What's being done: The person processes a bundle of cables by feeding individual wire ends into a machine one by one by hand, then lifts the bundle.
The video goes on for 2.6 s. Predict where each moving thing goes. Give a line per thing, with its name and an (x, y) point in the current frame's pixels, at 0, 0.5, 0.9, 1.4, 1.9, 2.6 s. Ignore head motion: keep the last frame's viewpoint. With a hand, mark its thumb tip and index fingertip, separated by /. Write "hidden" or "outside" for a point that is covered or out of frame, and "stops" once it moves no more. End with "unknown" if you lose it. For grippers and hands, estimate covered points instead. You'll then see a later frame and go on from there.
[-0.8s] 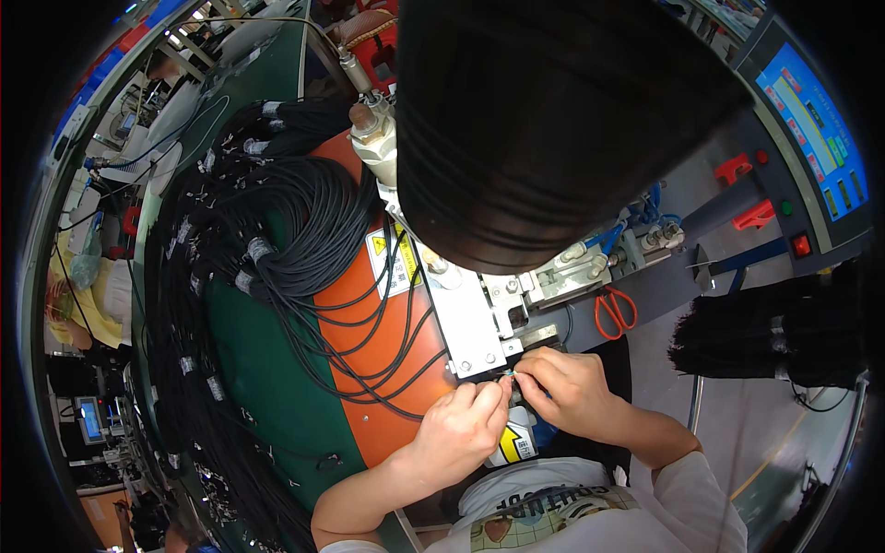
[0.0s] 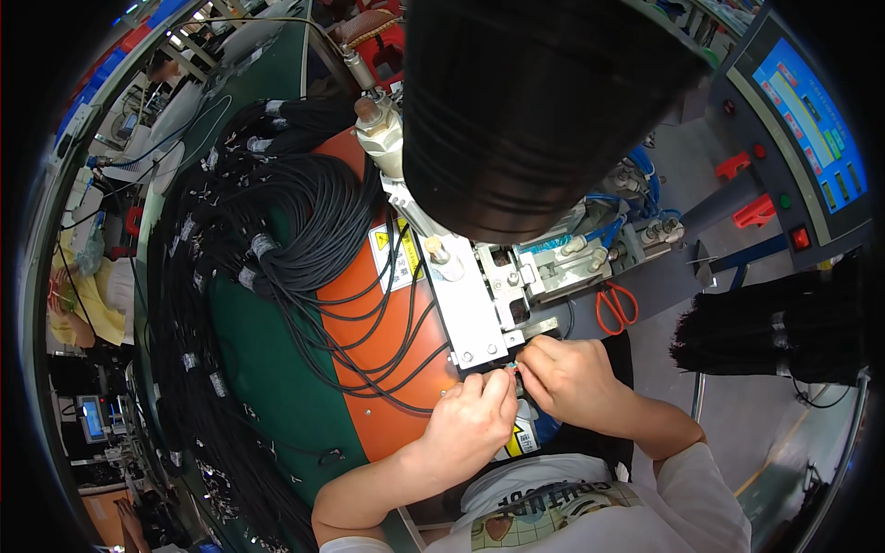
bundle of black cables with metal connectors: (328, 218) (328, 218) (328, 218) (391, 190) (353, 193) (222, 243)
single black cable: (408, 408) (370, 389) (417, 376) stops
left hand: (500, 405)/(512, 371) (457, 399)/(470, 383) (402, 300)/(396, 269) (434, 117)/(384, 112) (351, 95)/(341, 89) (176, 195)/(166, 183)
right hand: (522, 371)/(533, 369) (522, 369)/(529, 360) (466, 429)/(474, 423) (479, 430)/(483, 425) (481, 439)/(479, 430) (491, 408)/(492, 405)

